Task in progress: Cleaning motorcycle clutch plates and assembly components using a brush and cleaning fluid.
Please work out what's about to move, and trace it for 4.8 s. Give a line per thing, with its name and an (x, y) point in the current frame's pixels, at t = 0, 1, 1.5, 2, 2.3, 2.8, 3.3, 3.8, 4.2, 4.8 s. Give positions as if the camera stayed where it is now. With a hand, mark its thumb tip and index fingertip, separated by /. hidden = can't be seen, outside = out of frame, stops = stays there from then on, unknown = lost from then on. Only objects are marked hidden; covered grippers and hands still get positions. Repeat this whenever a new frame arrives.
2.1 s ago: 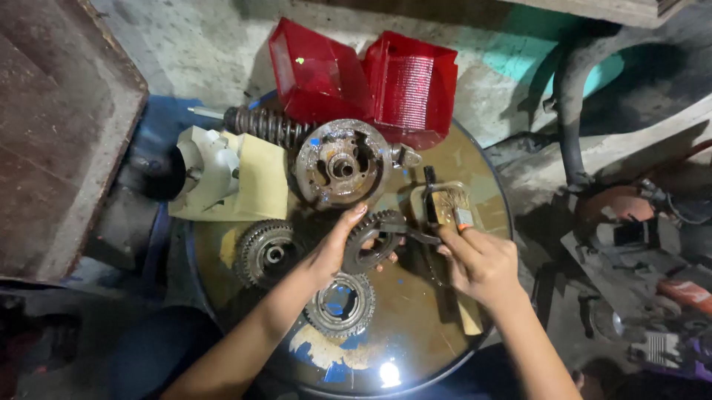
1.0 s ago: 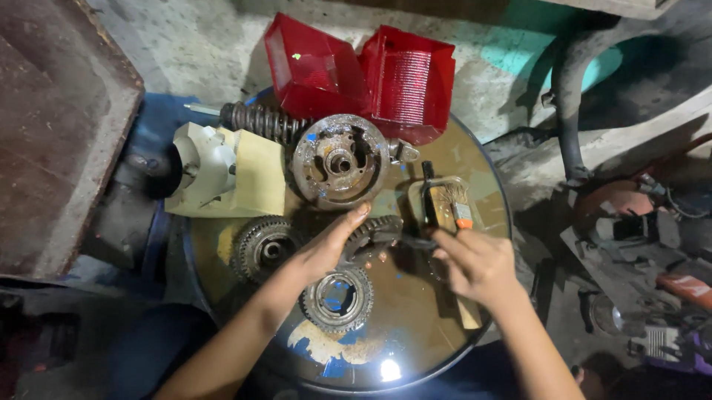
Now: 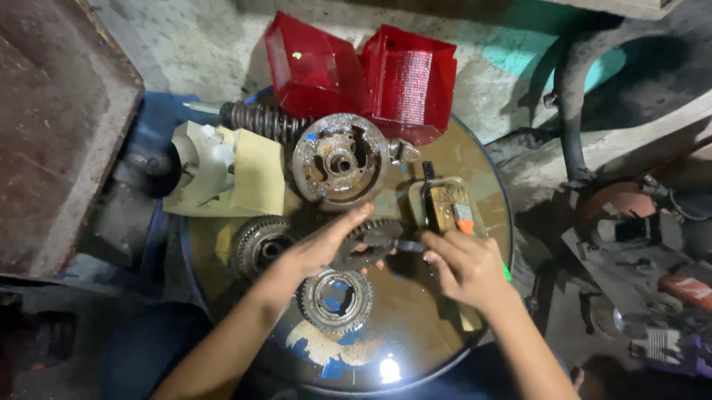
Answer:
dark steel ring gear: (366, 243) (355, 232) (354, 227) (355, 231) (355, 231) (350, 233) (348, 237) stops
black-handled wire brush: (412, 246) (411, 222) (400, 222) (412, 213) (412, 216) (395, 224) (396, 230) (403, 226) (397, 231) (403, 230)
left hand: (361, 205)/(367, 213) (355, 190)/(378, 209) (352, 191)/(370, 200) (360, 194)/(377, 209) (358, 192)/(382, 212) (353, 195)/(377, 214) (355, 202)/(374, 232) (360, 201)/(380, 229) (356, 198)/(378, 232) (358, 207)/(377, 233)
right hand: (430, 254)/(421, 240) (436, 226)/(436, 225) (420, 222)/(418, 226) (427, 208)/(433, 215) (434, 215)/(437, 218) (412, 223)/(411, 231) (418, 227)/(412, 230) (421, 224)/(420, 224) (416, 230)/(414, 234) (422, 226)/(420, 231)

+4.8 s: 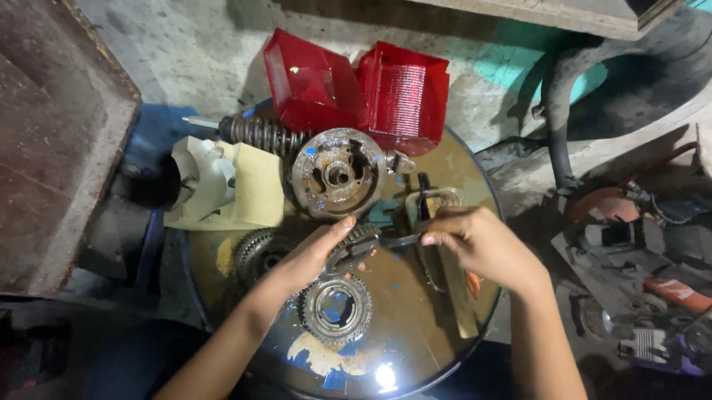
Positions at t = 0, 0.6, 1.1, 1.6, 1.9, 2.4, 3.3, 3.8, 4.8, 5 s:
black-handled wire brush: (400, 241) (402, 243) (390, 250) (400, 241) (394, 249) (393, 246) (404, 239) (388, 249) (387, 251) (405, 241)
left hand: (357, 219)/(374, 243) (351, 221)/(355, 232) (342, 216)/(354, 228) (353, 216)/(365, 235) (353, 217)/(371, 246) (351, 217)/(369, 237) (354, 220)/(372, 240) (361, 217)/(377, 242) (363, 223)/(376, 245) (363, 224)/(375, 247)
right hand: (419, 237)/(417, 242) (422, 243)/(421, 244) (408, 248)/(406, 250) (421, 246)/(420, 245) (412, 248)/(412, 250) (414, 248)/(412, 249) (425, 237)/(426, 242) (406, 246)/(408, 249) (405, 251)/(412, 249) (422, 239)/(433, 239)

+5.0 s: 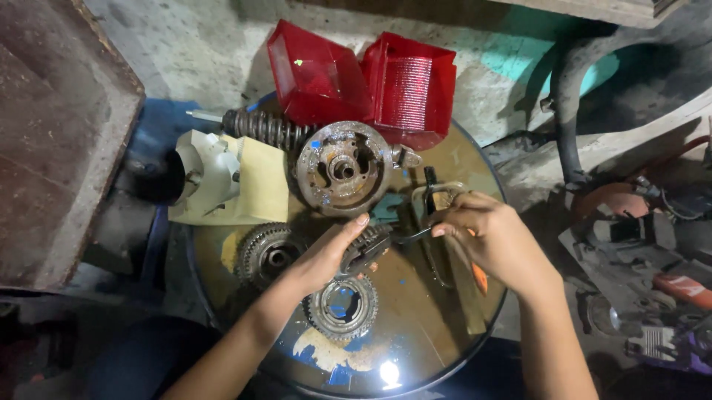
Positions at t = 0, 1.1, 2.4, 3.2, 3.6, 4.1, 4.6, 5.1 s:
dark steel ring gear: (364, 247) (366, 245) (325, 213) (325, 209) (323, 209) (322, 214) (327, 218) (328, 219)
black-handled wire brush: (412, 236) (401, 242) (392, 231) (364, 261) (376, 249) (387, 231) (373, 258) (379, 251)
left hand: (368, 218)/(381, 242) (374, 221)/(388, 238) (293, 166)/(325, 183) (284, 173)/(329, 180) (281, 182)/(333, 174) (283, 187)/(343, 173) (287, 193)/(351, 182) (293, 194)/(333, 182)
right hand: (429, 233)/(440, 233) (414, 237)/(420, 239) (407, 242)/(406, 254) (381, 266)/(379, 270) (394, 259)/(390, 264) (408, 246)/(409, 259) (392, 273)/(388, 273) (399, 267)/(396, 271)

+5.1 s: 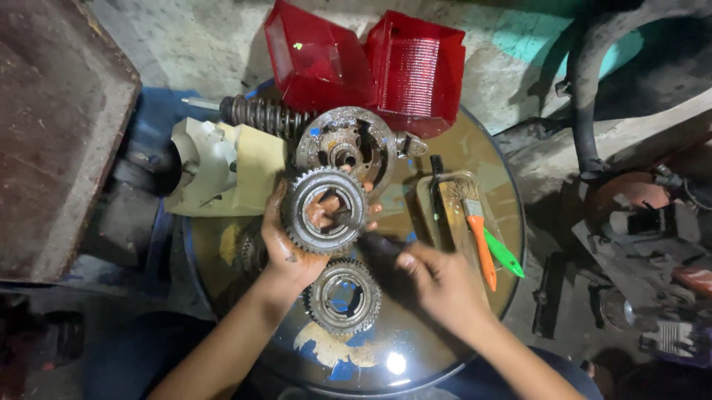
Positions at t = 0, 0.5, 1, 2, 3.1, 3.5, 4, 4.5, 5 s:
dark steel ring gear: (325, 210) (325, 212) (326, 216) (326, 215) (332, 215) (336, 216) stops
black-handled wire brush: (382, 243) (396, 237) (373, 265) (386, 246) (467, 190) (466, 187) (460, 182) (470, 183) (474, 184)
left hand: (287, 183)/(330, 171) (285, 186)/(335, 166) (284, 190)/(352, 178) (285, 183)/(336, 188) (294, 188)/(354, 175) (300, 189)/(360, 175) stops
right hand: (402, 260)/(400, 265) (411, 250)/(409, 253) (394, 278)/(391, 283) (406, 257)/(403, 263) (469, 219)/(458, 249) (468, 216)/(454, 245) (443, 260)/(435, 215) (442, 276)/(446, 220) (436, 271)/(447, 222)

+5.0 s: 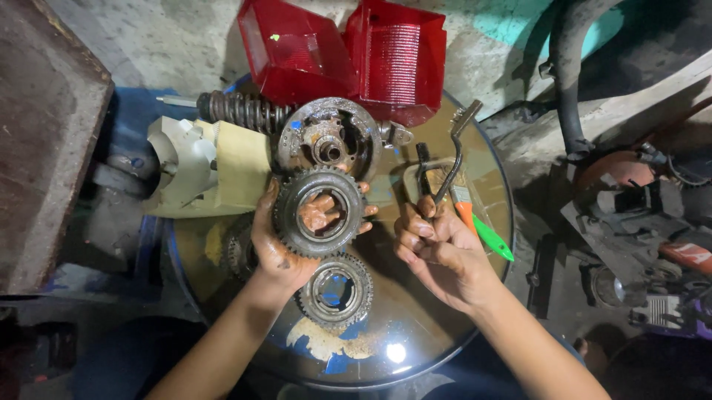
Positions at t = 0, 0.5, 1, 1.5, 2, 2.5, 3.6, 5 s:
black-handled wire brush: (454, 169) (462, 170) (460, 173) (459, 174) (457, 174) (456, 174) (456, 174) (438, 184)
left hand: (273, 186)/(341, 167) (271, 178)/(334, 177) (265, 180)/(327, 176) (269, 187)/(330, 177) (268, 178)/(318, 190) (272, 185)/(323, 184) (270, 176)/(318, 187) (274, 174)/(330, 172)
right hand: (420, 259)/(429, 209) (416, 259)/(431, 213) (406, 257)/(422, 219) (409, 267)/(422, 220) (406, 264)/(424, 222) (403, 265)/(422, 222) (403, 266)/(423, 225) (409, 263)/(420, 241)

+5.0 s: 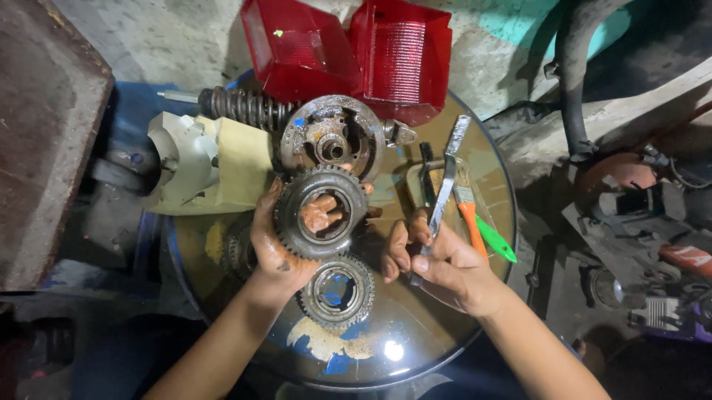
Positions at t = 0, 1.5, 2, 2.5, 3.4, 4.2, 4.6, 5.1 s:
dark steel ring gear: (320, 212) (323, 215) (317, 214) (314, 208) (304, 199) (303, 200) (315, 204) (344, 223)
black-handled wire brush: (446, 187) (435, 182) (393, 229) (381, 233) (395, 220) (397, 224) (405, 224) (406, 224)
left hand: (279, 175)/(336, 174) (283, 186)/(343, 181) (294, 172)/(346, 177) (269, 177)/(319, 162) (256, 167)/(330, 153) (259, 174)/(330, 161) (271, 176)/(343, 166) (315, 198)/(376, 194)
right hand: (415, 267)/(427, 245) (412, 264)/(434, 239) (413, 245)/(409, 258) (398, 241)/(428, 260) (417, 229)/(435, 241) (422, 235)/(434, 244) (426, 236)/(439, 248) (429, 234)/(438, 246)

